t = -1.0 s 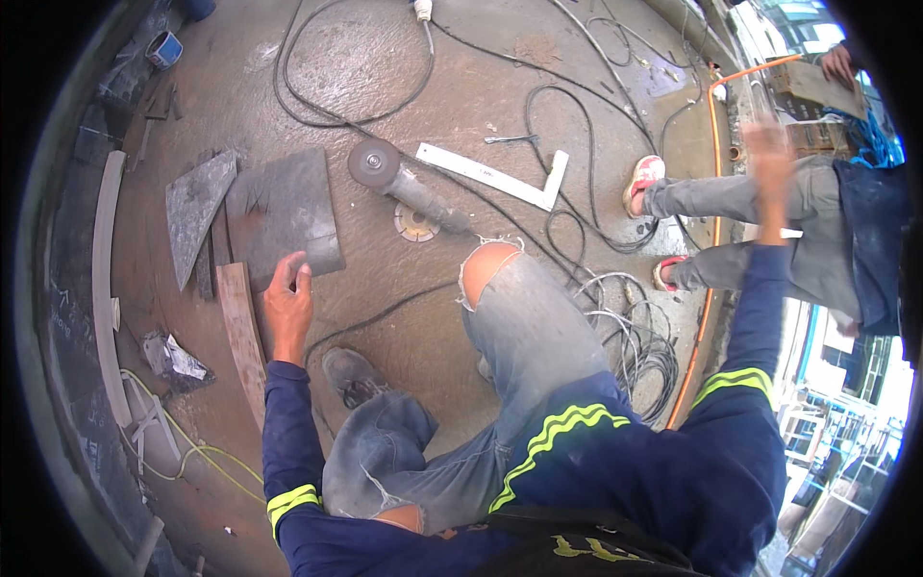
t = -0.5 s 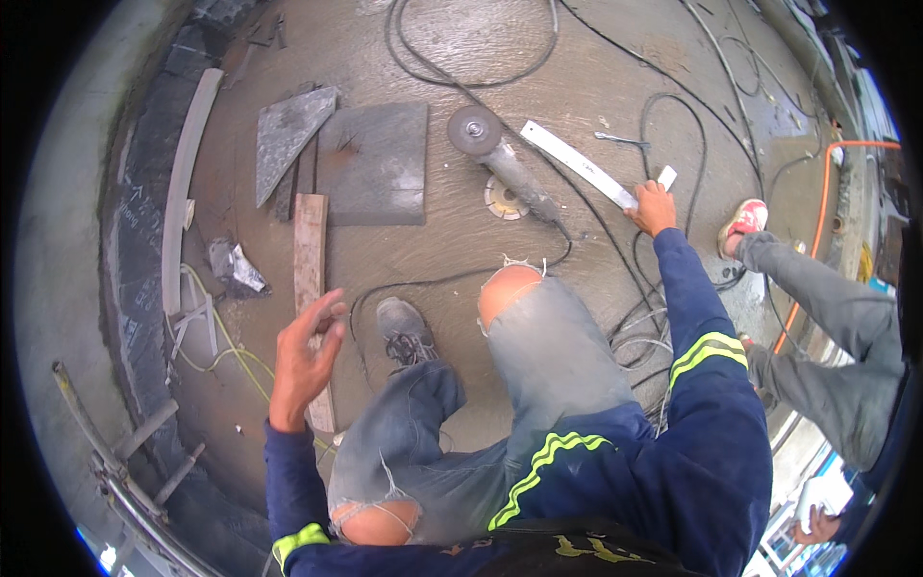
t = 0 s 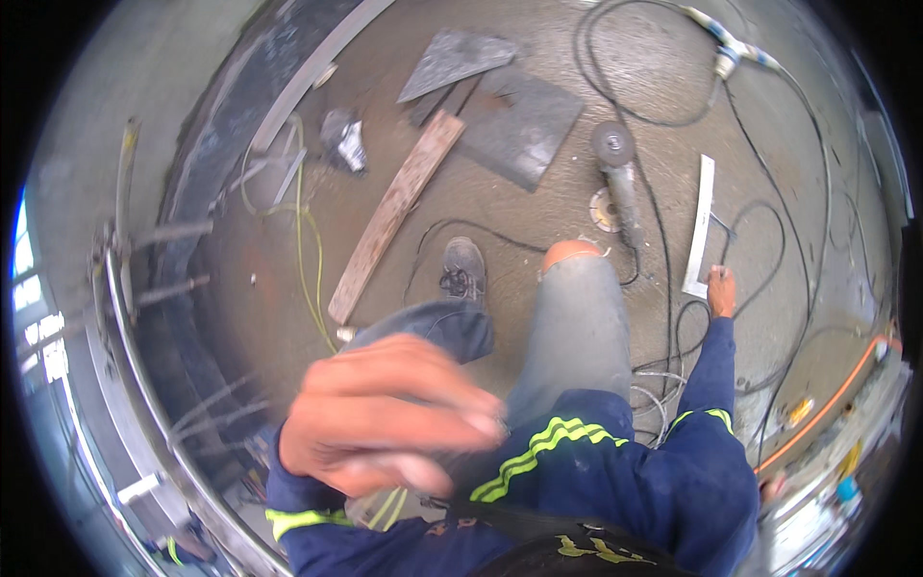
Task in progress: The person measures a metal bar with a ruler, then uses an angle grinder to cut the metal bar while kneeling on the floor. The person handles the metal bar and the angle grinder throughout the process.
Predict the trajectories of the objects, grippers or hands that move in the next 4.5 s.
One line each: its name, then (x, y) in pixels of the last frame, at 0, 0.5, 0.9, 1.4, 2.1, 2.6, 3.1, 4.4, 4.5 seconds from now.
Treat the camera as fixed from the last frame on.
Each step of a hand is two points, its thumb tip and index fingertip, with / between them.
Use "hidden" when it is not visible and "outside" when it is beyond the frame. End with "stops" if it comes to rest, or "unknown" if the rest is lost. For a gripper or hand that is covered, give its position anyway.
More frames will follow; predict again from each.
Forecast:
white L-shaped metal square ruler: (701, 231) (687, 226) (691, 228) (686, 218) (443, 65) (331, 101) (342, 117) (385, 81) (388, 82)
left hand: (442, 494)/(470, 432) (461, 514)/(472, 485) (456, 355)/(487, 330) (494, 324)/(505, 296) (238, 400)/(260, 404) (486, 395)/(515, 389) (494, 341)/(510, 366) (472, 291)/(487, 330) (477, 291)/(490, 330)
right hand: (701, 265)/(705, 268) (672, 280)/(694, 277) (681, 284)/(702, 282) (689, 278)/(711, 279) (482, 137)/(494, 132) (374, 179)/(376, 175) (375, 222)/(377, 216) (401, 157)/(413, 155) (401, 156)/(411, 155)

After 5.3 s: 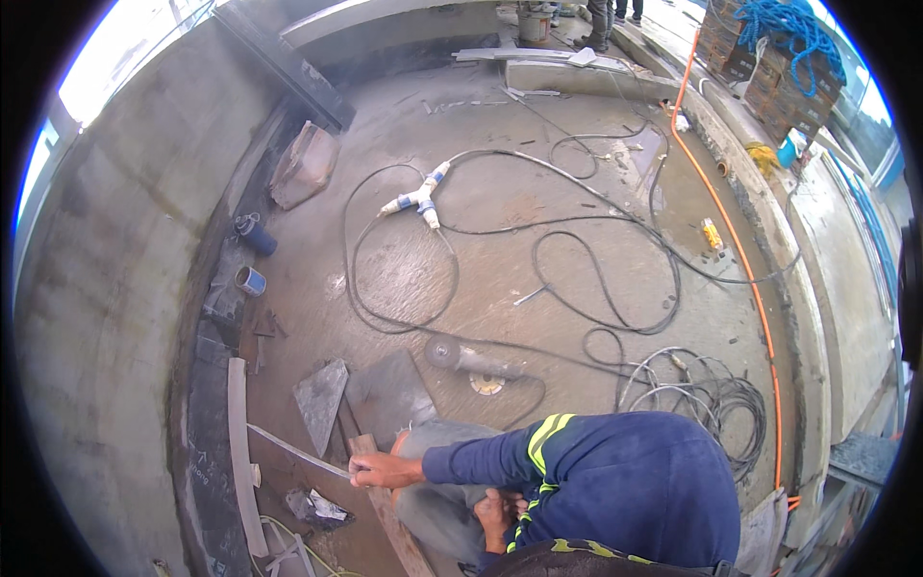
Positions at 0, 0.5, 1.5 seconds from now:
white L-shaped metal square ruler: (300, 453) (297, 460) (322, 461)
left hand: (488, 489)/(514, 495) (490, 497)/(516, 501) (485, 520)/(456, 520)
right hand: (353, 483)/(357, 481) (351, 492)/(357, 490) (373, 466)/(371, 469)

